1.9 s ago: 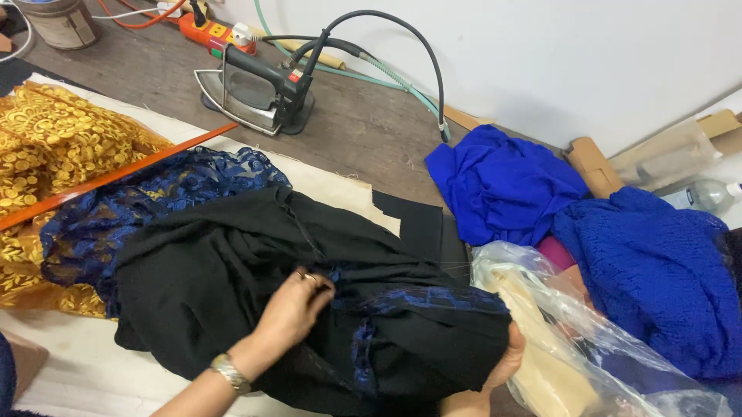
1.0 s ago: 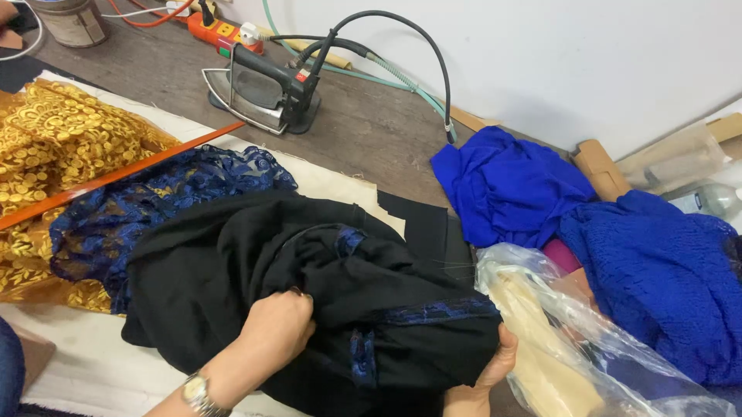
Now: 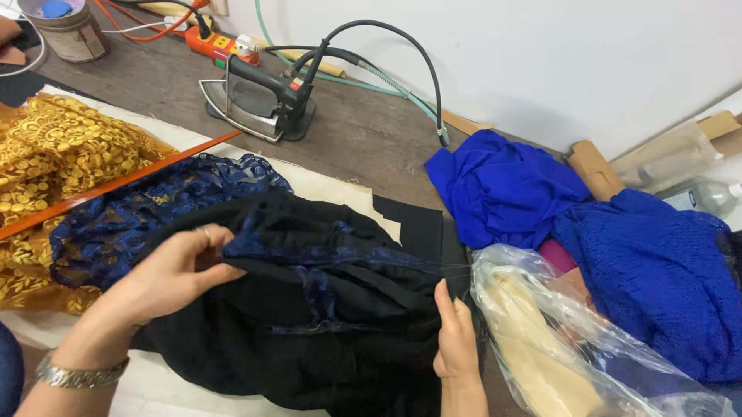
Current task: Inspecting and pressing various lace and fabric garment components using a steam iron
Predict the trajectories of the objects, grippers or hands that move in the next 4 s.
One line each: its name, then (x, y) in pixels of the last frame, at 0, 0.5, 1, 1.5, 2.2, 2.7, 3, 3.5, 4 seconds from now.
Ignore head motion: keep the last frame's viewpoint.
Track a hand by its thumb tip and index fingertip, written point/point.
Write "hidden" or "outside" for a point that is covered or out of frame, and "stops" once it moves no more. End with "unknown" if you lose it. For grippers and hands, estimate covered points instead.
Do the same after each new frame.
navy lace dress with black lining: (290, 295) (280, 299) (283, 286) (272, 293) (262, 285) (252, 275) (260, 274) (253, 273) (249, 271)
left hand: (242, 270)/(239, 267) (248, 251)/(241, 260) (249, 148)/(242, 187) (277, 203)/(282, 192) (268, 188)/(274, 191) (180, 110)/(193, 121) (185, 191)/(183, 185) (218, 253)/(188, 265) (229, 275)/(205, 286)
right hand: (442, 283)/(426, 285) (431, 294)/(414, 286) (440, 288)/(440, 310) (395, 307)/(396, 301) (392, 301)/(390, 284) (402, 273)/(401, 270) (392, 278)/(379, 280) (368, 280)/(374, 299) (375, 281)/(377, 304)

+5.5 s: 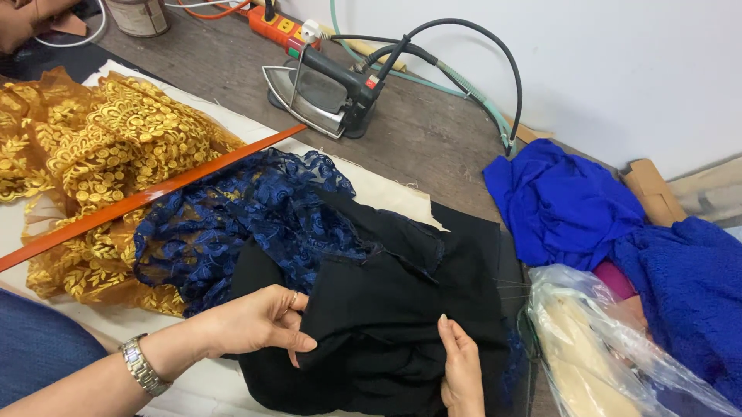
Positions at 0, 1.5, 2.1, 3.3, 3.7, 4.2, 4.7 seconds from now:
left hand: (316, 348)/(284, 321) (203, 315)/(176, 291) (202, 315)/(177, 294) (207, 312)/(182, 291) (237, 294)/(218, 303) (264, 275)/(231, 281) (265, 269)/(233, 270)
right hand: (441, 317)/(436, 334) (416, 342)/(408, 362) (449, 334)/(440, 347) (490, 329)/(486, 314) (412, 334)/(411, 353) (389, 335)/(397, 355) (415, 336)/(420, 348)

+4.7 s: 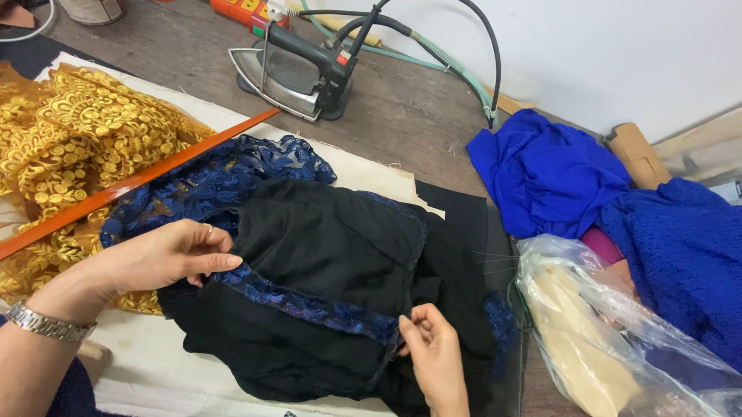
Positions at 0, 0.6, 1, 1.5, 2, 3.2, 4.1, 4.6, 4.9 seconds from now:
navy lace dress with black lining: (313, 281) (312, 283) (313, 285) (312, 284) (312, 284) (312, 285) (327, 273) (327, 278) (316, 278)
left hand: (240, 262)/(206, 266) (239, 253)/(206, 263) (242, 258)/(212, 264) (244, 274)/(204, 267) (244, 272)/(207, 269) (243, 272)/(203, 262) (408, 163)/(401, 156) (366, 185)/(374, 169) (268, 216)/(275, 214)
right hand: (402, 318)/(407, 329) (419, 317)/(426, 315) (417, 316)/(430, 316) (417, 315)/(431, 319) (419, 314)/(424, 315) (416, 322)/(429, 316) (479, 346)/(491, 347) (468, 353)/(470, 345) (474, 319)/(481, 312)

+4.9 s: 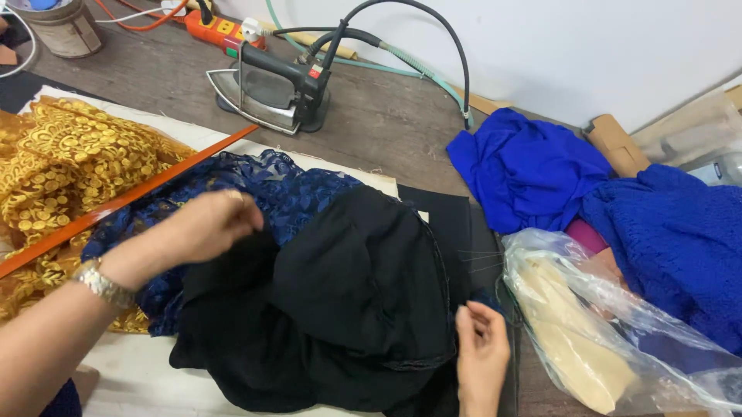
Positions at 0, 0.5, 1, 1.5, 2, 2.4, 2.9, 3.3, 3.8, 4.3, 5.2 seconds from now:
navy lace dress with black lining: (304, 284) (319, 286) (319, 288) (324, 284) (300, 288) (294, 291) (294, 285) (300, 287) (296, 286) (311, 282) (323, 289)
left hand: (253, 227)/(260, 224) (305, 250)/(308, 207) (327, 278)/(342, 233) (313, 243)/(322, 242) (186, 319)/(183, 322) (253, 323)/(255, 285) (230, 291)/(230, 280) (199, 283)/(184, 276) (329, 229)/(319, 214) (292, 162)/(286, 150) (263, 191)/(279, 205)
right hand: (462, 314)/(468, 306) (507, 303)/(514, 292) (492, 327)/(502, 320) (485, 338)/(496, 319) (441, 323)/(436, 331) (336, 260)/(343, 260) (442, 239)/(439, 254) (474, 308)/(465, 318) (412, 284)/(407, 259) (503, 278)/(502, 278) (546, 311)/(540, 304)

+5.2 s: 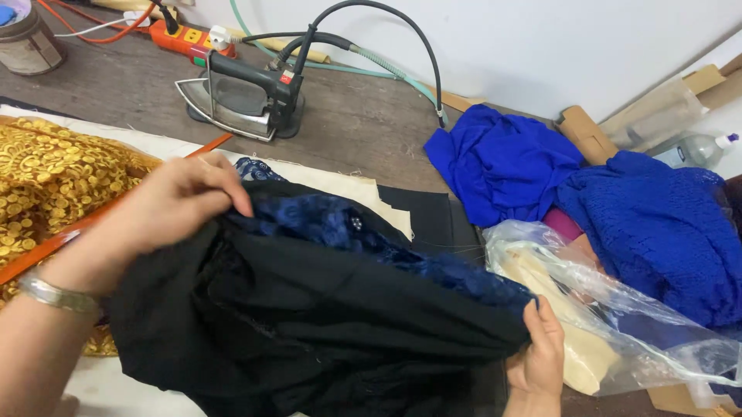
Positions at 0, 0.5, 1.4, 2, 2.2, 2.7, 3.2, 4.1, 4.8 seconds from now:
navy lace dress with black lining: (301, 299) (281, 296) (283, 294) stops
left hand: (233, 204)/(250, 217) (297, 272)/(316, 240) (314, 319)/(293, 282) (242, 217)/(241, 217) (227, 198)/(221, 204) (222, 191)/(218, 203) (225, 196)/(222, 209) (239, 242)/(254, 228) (220, 225)/(244, 218)
right hand: (524, 303)/(518, 296) (459, 320)/(454, 303) (448, 328)/(464, 341) (478, 312)/(464, 300) (472, 290)/(476, 313) (462, 300)/(458, 283) (474, 285)/(485, 321) (457, 308)/(458, 295) (490, 306)/(488, 299)

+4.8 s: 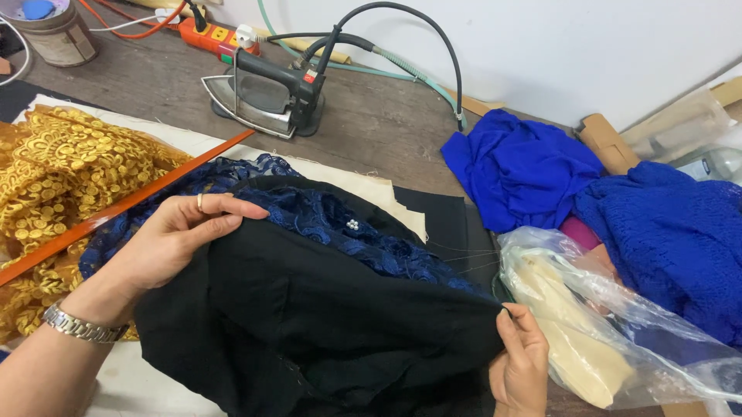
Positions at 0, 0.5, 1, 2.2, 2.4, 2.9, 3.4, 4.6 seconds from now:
left hand: (240, 222)/(263, 216) (249, 235)/(273, 210) (242, 228)/(269, 210) (215, 240)/(250, 226) (214, 233)/(243, 226) (210, 219)/(236, 205) (217, 244)/(244, 203) (228, 142)/(251, 106)
right hand: (502, 315)/(501, 308) (498, 314)/(497, 308) (498, 312)/(496, 309) (431, 336)/(420, 333) (460, 327)/(475, 315) (492, 332)/(494, 319) (480, 337)/(495, 329) (567, 342)/(580, 338)

